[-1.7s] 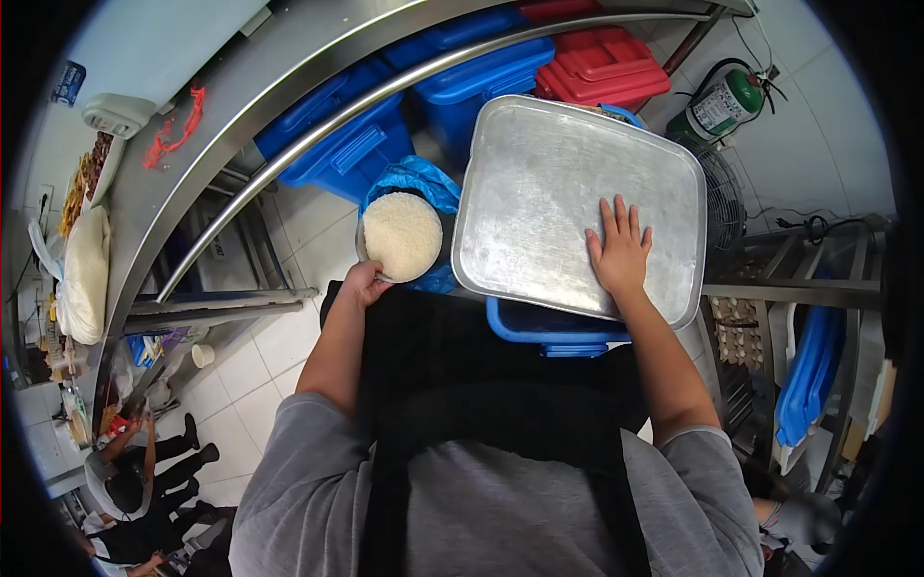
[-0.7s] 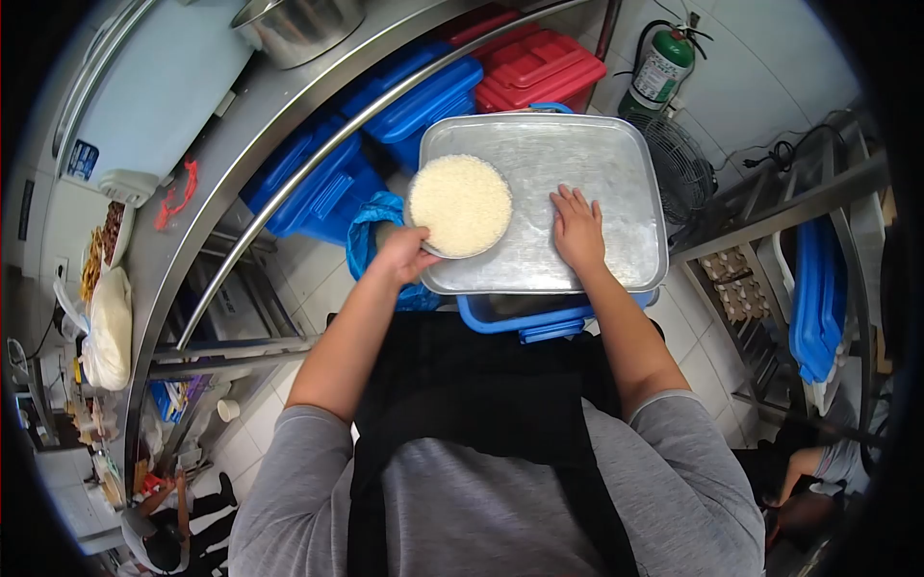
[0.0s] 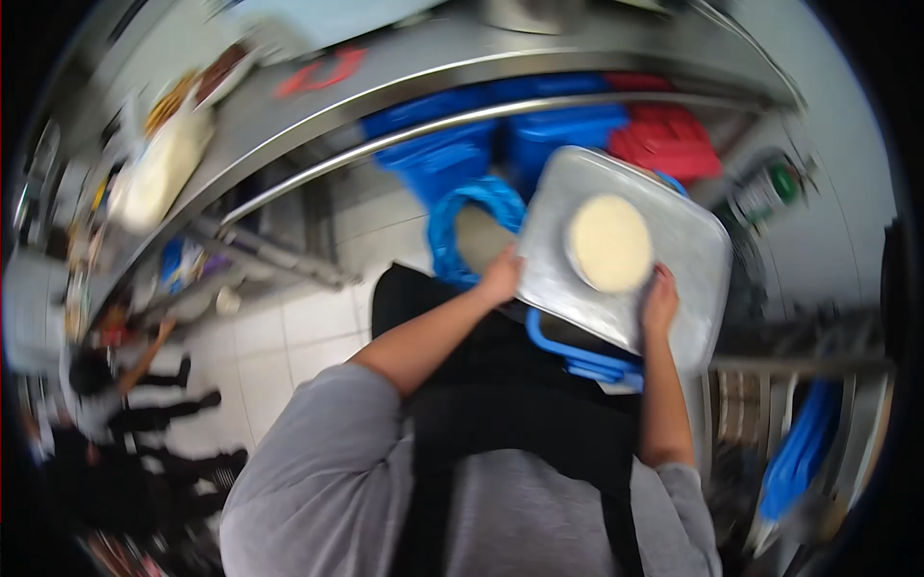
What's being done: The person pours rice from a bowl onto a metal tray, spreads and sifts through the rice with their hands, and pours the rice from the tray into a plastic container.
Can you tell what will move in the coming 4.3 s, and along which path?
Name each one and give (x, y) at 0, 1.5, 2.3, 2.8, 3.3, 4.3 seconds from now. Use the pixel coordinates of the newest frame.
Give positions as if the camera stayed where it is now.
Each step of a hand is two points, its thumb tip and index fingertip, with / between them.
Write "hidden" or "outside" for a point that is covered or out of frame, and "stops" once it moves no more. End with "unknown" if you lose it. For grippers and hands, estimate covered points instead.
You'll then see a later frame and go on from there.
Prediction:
round steel bowl: (608, 244) (601, 255) (608, 257) (576, 257) (577, 259) (574, 250)
left hand: (522, 259)/(516, 248) (578, 252)/(571, 232) (577, 251)/(571, 231) (554, 258)/(547, 242) stops

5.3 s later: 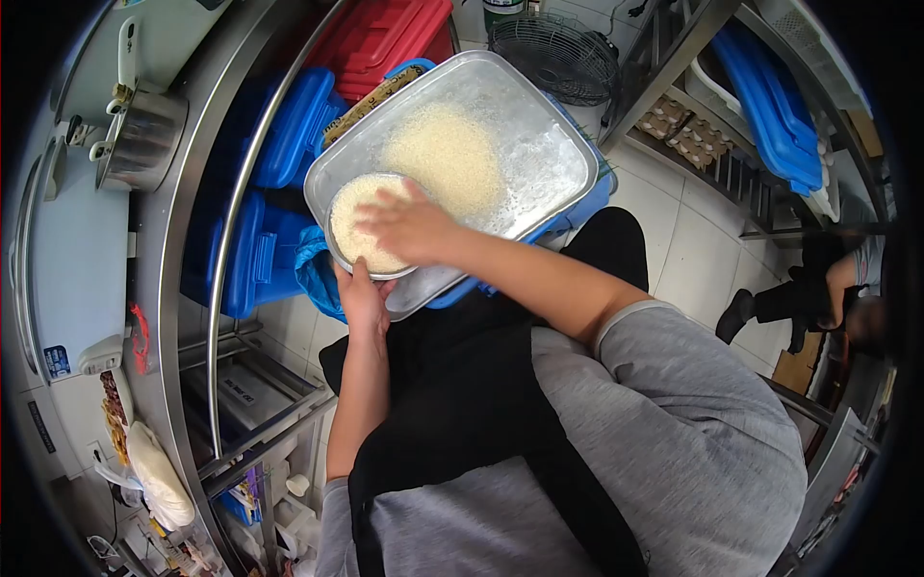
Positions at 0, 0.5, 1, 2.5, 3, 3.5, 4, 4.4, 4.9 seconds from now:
round steel bowl: (372, 225) (375, 228) (375, 228) (293, 173) (134, 253) stops
left hand: (360, 256)/(350, 241) (356, 261)/(347, 246) (356, 259)/(346, 243) (289, 234)/(266, 217) (134, 297)/(129, 296) (393, 264)/(382, 231) (431, 271)/(413, 239) (443, 299)/(440, 284) (442, 302)/(447, 284)
right hand: (382, 246)/(360, 223) (399, 228)/(380, 205) (396, 228)/(381, 204) (469, 197)/(458, 163) (477, 198)/(463, 164) (431, 219)/(404, 196) (446, 172)/(437, 154) (403, 273)/(371, 261) (414, 182)/(395, 163)

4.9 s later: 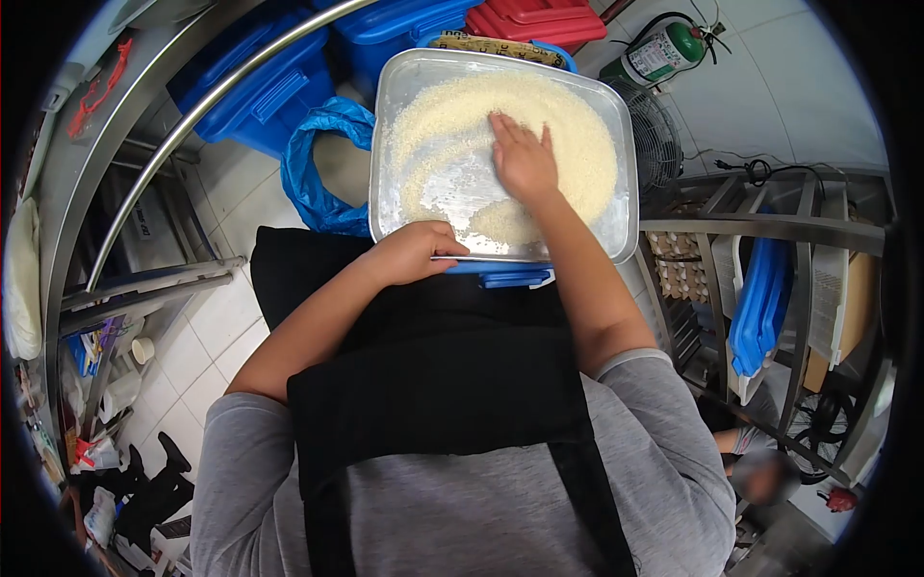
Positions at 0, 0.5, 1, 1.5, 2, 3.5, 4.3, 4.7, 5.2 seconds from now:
rectangular metal tray: (504, 156) (511, 162) (512, 164) (508, 170) (505, 171) stops
left hand: (450, 268)/(466, 255) (453, 260)/(470, 243) (462, 268)/(476, 250) (456, 283)/(472, 272) (455, 287)/(469, 274) (461, 279)/(462, 275) (466, 126)/(453, 82) (468, 220)/(476, 171) (487, 111)/(490, 78)
right hand: (498, 145)/(494, 116) (471, 193)/(469, 157) (552, 194)/(551, 161) (418, 230)/(399, 204) (438, 127)/(450, 92) (453, 213)/(452, 172) (468, 232)/(462, 191) (497, 112)/(507, 81) (469, 203)/(462, 163)

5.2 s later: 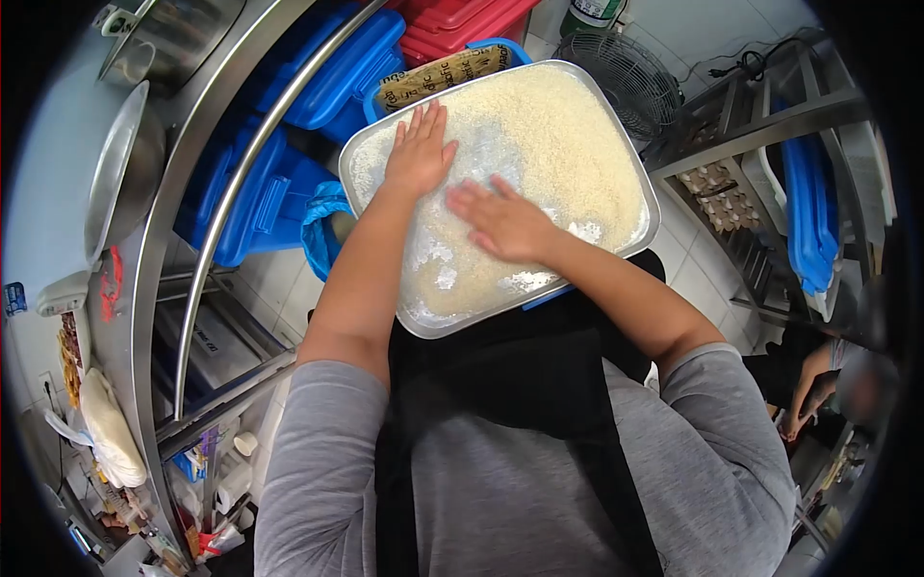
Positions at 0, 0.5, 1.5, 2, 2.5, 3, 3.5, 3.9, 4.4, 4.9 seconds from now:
left hand: (454, 141)/(442, 107) (447, 204)/(428, 162) unknown
right hand: (472, 241)/(449, 207) (464, 215)/(458, 177) (546, 208)/(546, 166) (540, 209)/(540, 170) (503, 228)/(504, 184) (522, 225)/(527, 181) (522, 225)/(527, 183) (519, 226)/(524, 182) (510, 224)/(517, 178) (456, 246)/(432, 205)

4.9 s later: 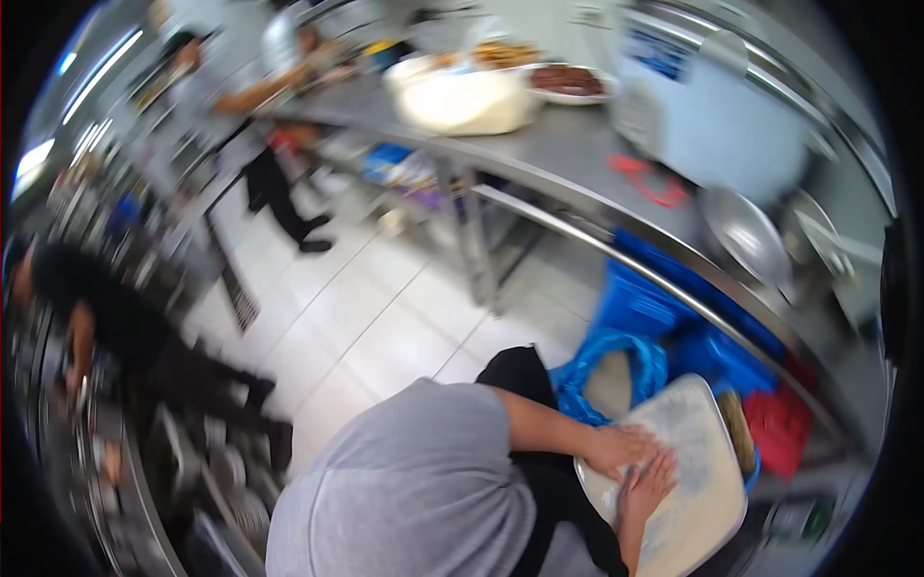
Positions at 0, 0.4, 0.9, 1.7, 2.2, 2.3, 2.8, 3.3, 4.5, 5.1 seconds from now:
left hand: (622, 477)/(654, 442) (604, 482)/(637, 460) (584, 458)/(614, 434) (589, 471)/(618, 450) (628, 473)/(664, 453) (633, 477)/(668, 455) (633, 480)/(666, 455) unknown

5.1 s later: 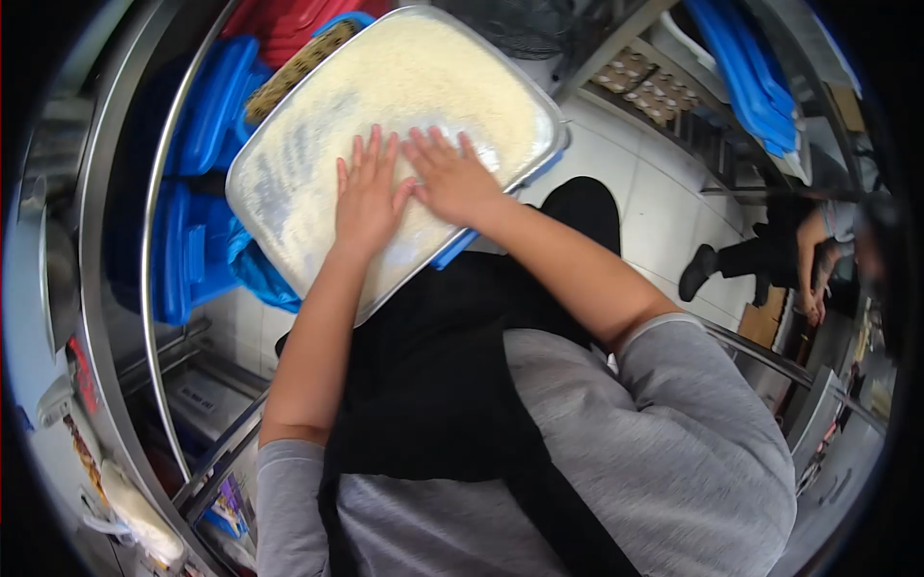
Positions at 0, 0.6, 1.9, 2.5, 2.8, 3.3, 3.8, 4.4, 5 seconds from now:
left hand: (412, 180)/(394, 134) (407, 222)/(376, 175) (402, 201)/(375, 155) (378, 211)/(332, 174) (379, 213)/(331, 175) (380, 214)/(338, 190) (379, 213)/(337, 188) (379, 213)/(336, 190) (373, 212)/(337, 172)
right hand: (410, 187)/(407, 142) (421, 160)/(420, 116) (426, 188)/(414, 150) (349, 175)/(339, 145) unknown

